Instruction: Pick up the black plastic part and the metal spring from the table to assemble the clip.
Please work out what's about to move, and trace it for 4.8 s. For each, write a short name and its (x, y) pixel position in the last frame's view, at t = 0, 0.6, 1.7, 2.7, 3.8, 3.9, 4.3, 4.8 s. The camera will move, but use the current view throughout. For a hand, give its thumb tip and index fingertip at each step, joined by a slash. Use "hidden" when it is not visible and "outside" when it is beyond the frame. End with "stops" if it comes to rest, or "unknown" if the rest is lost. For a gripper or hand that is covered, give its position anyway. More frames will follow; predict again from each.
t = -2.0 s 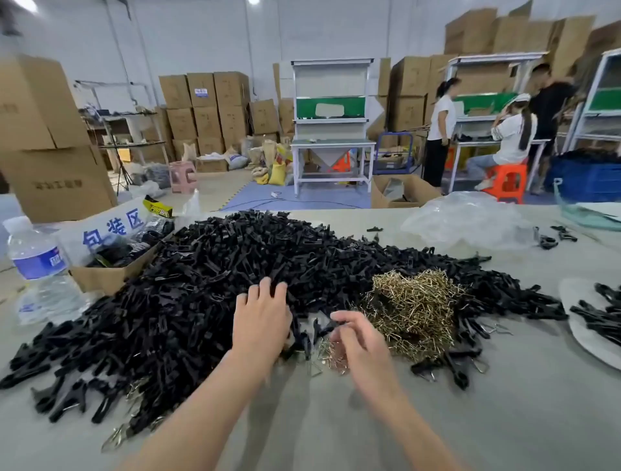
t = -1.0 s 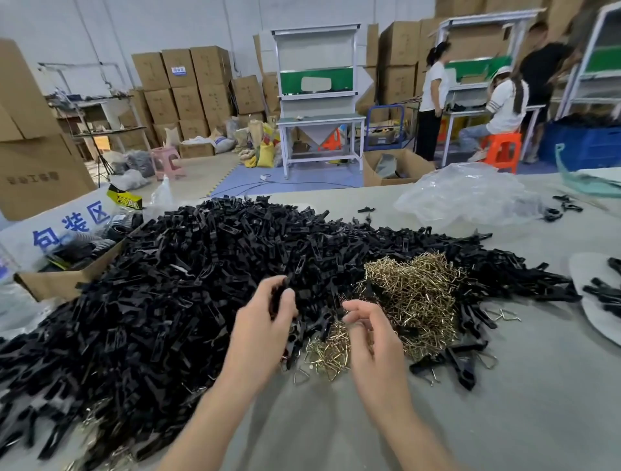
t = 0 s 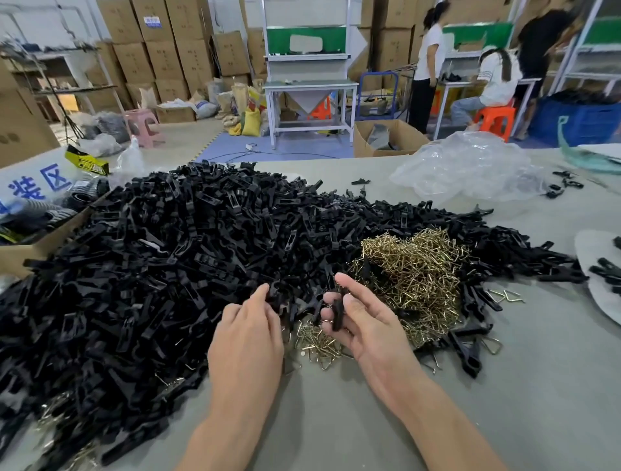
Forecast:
black plastic clip half: (337, 311) (333, 301) (329, 304) (443, 277) (394, 282) (384, 283) (354, 292) (363, 286)
black plastic clip half: hidden (314, 296) (320, 303) (439, 272) (390, 277) (379, 279) (350, 288) (358, 283)
brass wire spring: hidden hidden hidden hidden (344, 281) (339, 298) (328, 299) (349, 309)
left hand: (268, 310)/(261, 286) (303, 306)/(313, 291) (311, 311)/(320, 296) (396, 244)/(389, 228) (339, 285)/(352, 283) (333, 301)/(341, 292) (327, 305)/(328, 286) (342, 311)/(340, 301)
right hand: (344, 300)/(334, 277) (330, 308)/(325, 283) (327, 311)/(326, 278) (458, 278)/(440, 266) (402, 283)/(388, 270) (391, 284)/(378, 271) (364, 287)/(351, 276) (371, 281)/(357, 268)

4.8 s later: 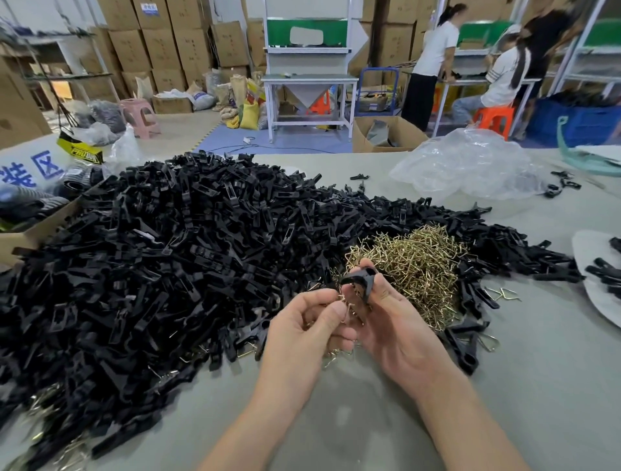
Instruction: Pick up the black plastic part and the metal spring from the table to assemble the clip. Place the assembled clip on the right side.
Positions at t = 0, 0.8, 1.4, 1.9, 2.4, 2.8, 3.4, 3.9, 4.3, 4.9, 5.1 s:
black plastic clip half: (361, 281) (340, 298) (369, 312) (360, 313) (352, 304) (395, 305) hidden hidden hidden hidden hidden
black plastic clip half: (356, 278) (332, 294) (363, 309) (353, 310) (346, 297) (388, 302) hidden hidden hidden hidden hidden
brass wire spring: (346, 304) (334, 306) hidden hidden (344, 324) hidden hidden hidden hidden hidden hidden
left hand: (339, 306)/(337, 296) (335, 304)/(326, 292) (367, 324)/(369, 295) (347, 323)/(350, 324) (335, 297)/(348, 293) (394, 324)/(385, 304) outside (274, 320)/(272, 302) (284, 318)/(276, 297) (253, 283)/(267, 269) (248, 280)/(258, 265)
right hand: (369, 277)/(355, 263) (351, 287)/(332, 275) (364, 288)/(359, 293) (366, 295)/(358, 295) (364, 285)/(346, 272) (405, 287)/(396, 272) outside (371, 286)/(373, 254) (360, 292)/(353, 265) (358, 293)/(348, 270) (345, 301)/(334, 277)

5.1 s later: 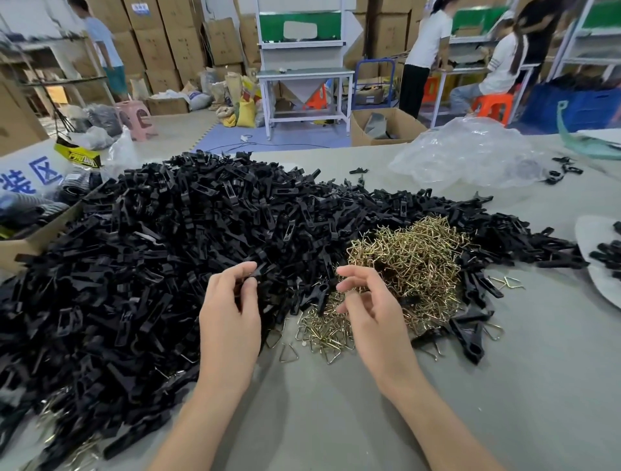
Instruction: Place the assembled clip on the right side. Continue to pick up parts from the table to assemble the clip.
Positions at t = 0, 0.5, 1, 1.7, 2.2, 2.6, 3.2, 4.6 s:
black plastic clip half: (246, 282) (307, 289) (347, 290) (344, 292) (332, 291) (330, 292) (337, 285) (374, 273)
black plastic clip half: hidden hidden (299, 290) (305, 281) (319, 286) (320, 289) (323, 285) (369, 267)
left hand: (251, 278)/(260, 263) (297, 286)/(302, 275) (293, 290)/(302, 275) (302, 293)/(309, 275) (312, 297)/(316, 280) (314, 298)/(319, 284) (323, 306)/(323, 285) (322, 277)/(327, 273)
right hand: (348, 295)/(336, 272) (316, 294)/(310, 282) (353, 277)/(337, 268) (344, 285)/(332, 274) (330, 293)/(325, 276) (332, 294)/(327, 277) (333, 293)/(330, 271) (375, 285)/(366, 253)

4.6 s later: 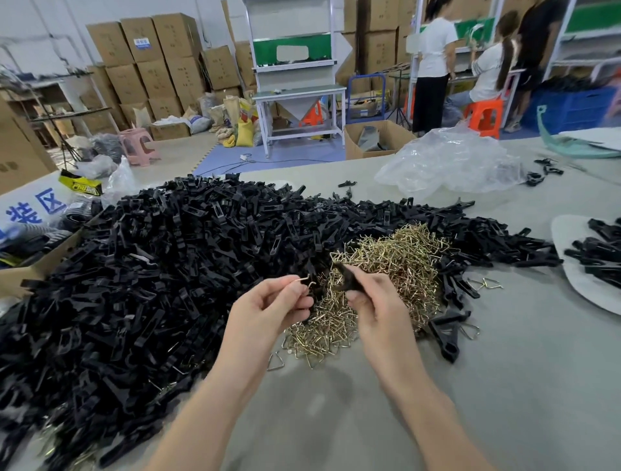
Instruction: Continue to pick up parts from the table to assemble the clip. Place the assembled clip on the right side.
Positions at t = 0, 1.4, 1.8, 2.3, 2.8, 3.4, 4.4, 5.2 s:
black plastic clip half: (350, 280) (309, 320) (310, 329) (307, 334) (307, 320) (363, 321) hidden hidden
black plastic clip half: (345, 275) (305, 313) (305, 322) (303, 328) (303, 311) (358, 317) hidden hidden
brass wire spring: (305, 280) (298, 318) (302, 330) (300, 323) (299, 315) hidden hidden hidden
left hand: (300, 286)/(305, 282) (294, 314)/(312, 299) (298, 324)/(317, 316) (300, 331)/(313, 323) (296, 312)/(316, 300) (366, 341)/(357, 316) (294, 318)/(283, 299) (257, 312)/(262, 300)
right hand: (353, 292)/(341, 262) (323, 322)/(308, 301) (320, 335)/(308, 317) (314, 339)/(305, 316) (317, 329)/(308, 302) (365, 330)/(354, 313) (394, 289)/(393, 267) (338, 307)/(323, 287)

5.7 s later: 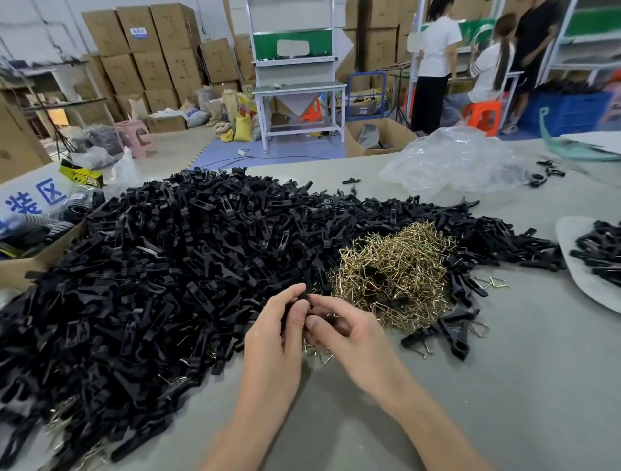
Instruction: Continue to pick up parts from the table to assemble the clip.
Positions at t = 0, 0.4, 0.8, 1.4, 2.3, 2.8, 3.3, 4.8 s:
black plastic clip half: (305, 297) (329, 296) (335, 298) (338, 304) (352, 303) (354, 298) (356, 294) (341, 302)
black plastic clip half: hidden hidden hidden (284, 304) (287, 309) (404, 240) (311, 292) (308, 301)
left hand: (301, 307)/(307, 286) (277, 299)/(280, 279) (290, 304)/(289, 282) (292, 307)/(295, 283) (300, 307)/(306, 289) (424, 233)/(407, 174) (317, 305)/(313, 274) (313, 307)/(308, 314)
right hand: (308, 318)/(302, 297) (332, 296)/(324, 290) (329, 306)/(329, 289) (328, 312)/(327, 285) (347, 305)/(342, 275) (363, 298)/(366, 265) (349, 301)/(348, 271) (338, 305)/(334, 275)

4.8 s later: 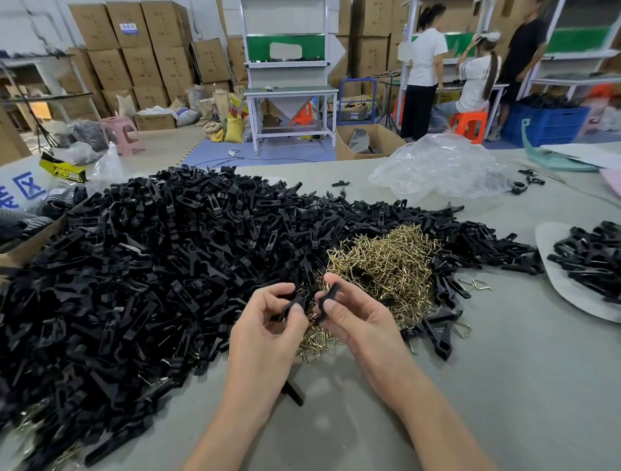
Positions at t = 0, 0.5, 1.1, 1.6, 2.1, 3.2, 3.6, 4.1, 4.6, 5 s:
black plastic clip half: (327, 302) (323, 302) (325, 302) (325, 301) (332, 300) (398, 270) (364, 272) (347, 275) (350, 280) (348, 275)
black plastic clip half: (294, 300) (305, 297) (311, 298) (314, 297) (319, 299) (394, 268) (360, 269) (343, 273) (342, 276) (345, 272)
left hand: (299, 307)/(294, 314) (301, 305)/(304, 300) (306, 309)/(314, 298) (308, 311)/(314, 301) (322, 321)/(321, 302) (360, 281)/(355, 261) (317, 306)/(329, 298) (313, 293)/(317, 285) (314, 292)/(319, 286) (315, 293)/(320, 275)
right hand: (324, 305)/(321, 275) (320, 306)/(314, 281) (322, 304)/(317, 281) (323, 305)/(316, 282) (326, 308)/(324, 291) (381, 281)/(382, 267) (352, 290)/(346, 273) (331, 291)/(329, 271) (334, 289)/(327, 271) (337, 295)/(334, 272)

